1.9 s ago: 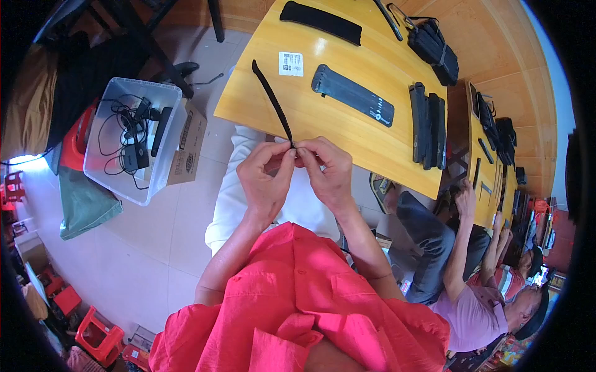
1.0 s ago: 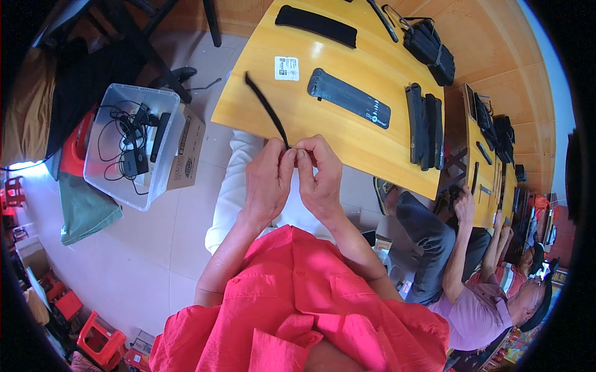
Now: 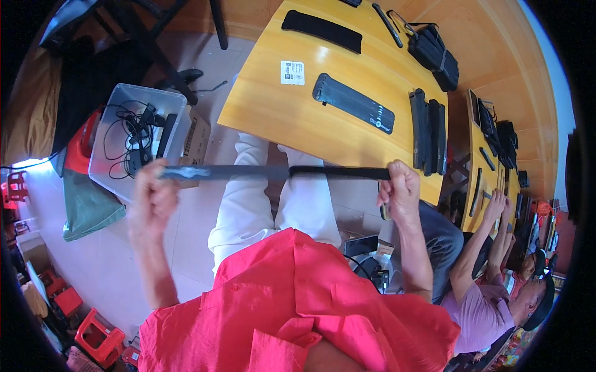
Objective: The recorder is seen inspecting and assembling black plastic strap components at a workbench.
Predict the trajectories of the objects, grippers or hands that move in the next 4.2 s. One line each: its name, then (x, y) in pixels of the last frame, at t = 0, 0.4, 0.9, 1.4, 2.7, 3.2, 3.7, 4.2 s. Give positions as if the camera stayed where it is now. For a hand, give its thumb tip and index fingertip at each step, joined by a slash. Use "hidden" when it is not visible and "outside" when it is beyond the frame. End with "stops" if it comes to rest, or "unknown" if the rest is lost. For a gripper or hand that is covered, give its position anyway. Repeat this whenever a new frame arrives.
single black strap with white logo: (226, 172) (157, 123) (268, 90) stops
single black strap with white logo: (343, 172) (323, 201) (331, 199) (353, 204) (348, 119) stops
left hand: (148, 157)/(152, 177) (135, 123)/(139, 147) (238, 118)/(249, 129) (310, 155)/(302, 136) (305, 97)/(304, 94) stops
right hand: (396, 161)/(392, 180) (372, 182)/(375, 195) (365, 195)/(361, 194) (365, 204)/(358, 198) (387, 137)/(390, 135) stops

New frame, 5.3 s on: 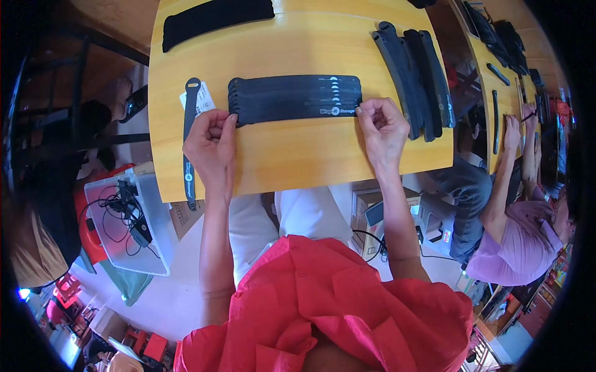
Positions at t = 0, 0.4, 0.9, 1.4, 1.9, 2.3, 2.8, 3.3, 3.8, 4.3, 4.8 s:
single black strap with white logo: (188, 127) (188, 127) (188, 127) (188, 127) (218, 206) (260, 205) (288, 154) (296, 115) stops
left hand: (231, 117)/(227, 115) (228, 114)/(225, 112) (218, 113)/(211, 109) (253, 219)/(251, 215) (216, 212)/(228, 201) (215, 204)/(221, 197) (223, 165)/(227, 155) (230, 122)/(230, 117) stops
right hand: (361, 109)/(364, 109) (363, 105)/(362, 102) (365, 97)/(364, 94) (212, 196)/(200, 183) (254, 240)/(238, 235) (314, 215)/(301, 209) (356, 152)/(352, 148) (361, 117)/(360, 116) (361, 112)/(359, 113) stops

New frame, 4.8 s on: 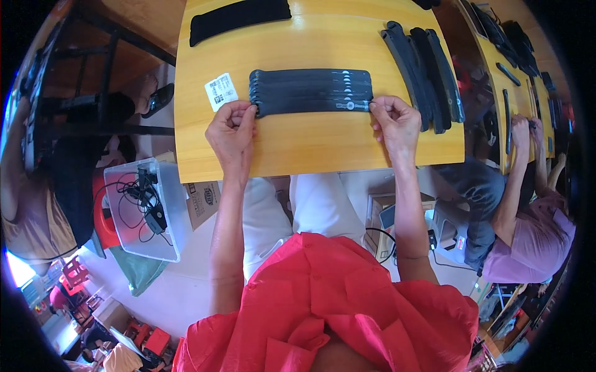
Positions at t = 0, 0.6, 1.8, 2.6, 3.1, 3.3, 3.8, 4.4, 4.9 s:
sheet of overlapping black straps: (311, 89) (311, 89) (311, 89) (311, 89) (311, 89) (311, 89) (319, 88) (448, 110) (338, 213)
left hand: (253, 107)/(251, 105) (251, 106)/(250, 105) (252, 101)/(248, 103) (307, 103)/(278, 62) (280, 90)/(251, 63) (254, 82)/(234, 83) (257, 64)/(243, 81) (437, 27)/(411, 30) (287, 168)/(228, 161)
right hand: (373, 104)/(373, 104) (373, 104)/(372, 105) (374, 101)/(373, 103) (297, 91)/(315, 58) (378, 86)/(388, 68) (396, 86)/(390, 76) (395, 86)/(386, 81) (412, 90)/(404, 80) (375, 88)/(335, 101)

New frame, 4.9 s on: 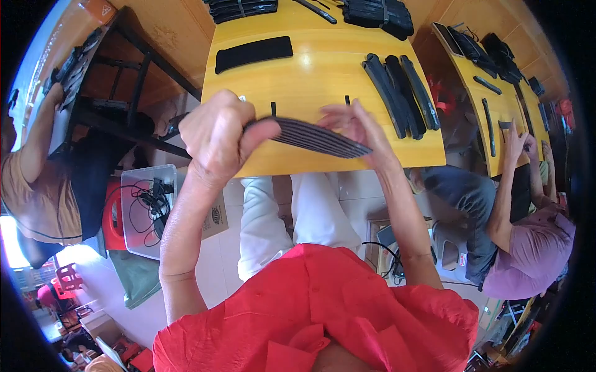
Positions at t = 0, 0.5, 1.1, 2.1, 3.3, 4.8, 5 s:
sheet of overlapping black straps: (307, 136) (315, 137) (321, 135) (316, 137) (319, 151) (276, 184) (277, 186)
left hand: (280, 123)/(247, 115) (276, 137)/(298, 135) (315, 161)/(318, 171) (318, 173)/(321, 172) (322, 187)/(326, 185) (211, 175)/(251, 161) (239, 178)/(251, 166)
right hand: (352, 100)/(324, 114) (332, 144)/(333, 143) (339, 134)/(342, 134) (346, 168)/(344, 164) (295, 133)/(302, 103) (333, 186)/(315, 174) (330, 187)/(311, 167)

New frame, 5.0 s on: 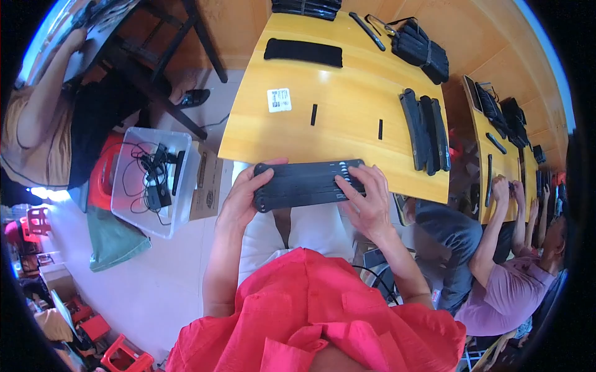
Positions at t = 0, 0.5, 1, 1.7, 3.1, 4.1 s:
sheet of overlapping black straps: (308, 184) (319, 105) (309, 51) (306, 59) (304, 53) (304, 53)
left hand: (271, 167)/(283, 159) (275, 88)/(283, 85) (275, 42)/(276, 39) (275, 46)/(263, 42) (275, 47)/(274, 29) (296, 59)/(296, 39)
right hand: (351, 198)/(344, 175) (373, 108)/(367, 104) (349, 50)/(351, 47) (346, 57)/(351, 53) (351, 55)/(350, 42) (312, 56)/(325, 42)

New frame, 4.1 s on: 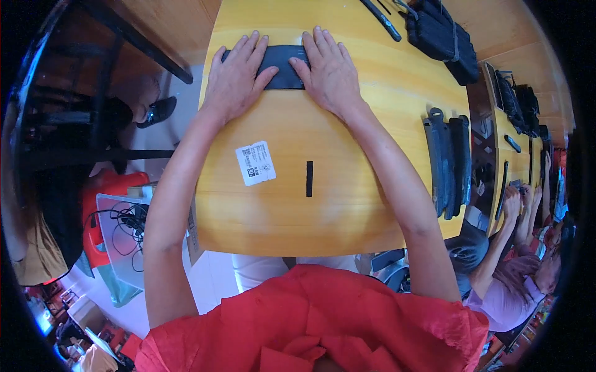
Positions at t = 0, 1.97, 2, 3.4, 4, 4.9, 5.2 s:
left hand: (269, 69)/(263, 36) (260, 284)/(220, 287) (259, 285)/(220, 290) (293, 260)/(269, 241) (288, 259)/(266, 240) outside unknown
right hand: (293, 60)/(310, 33) (353, 183)/(356, 174) (352, 184)/(356, 174) (355, 194)/(359, 186) (441, 189)/(448, 182) (465, 172)/(468, 168) (454, 168)/(467, 158)

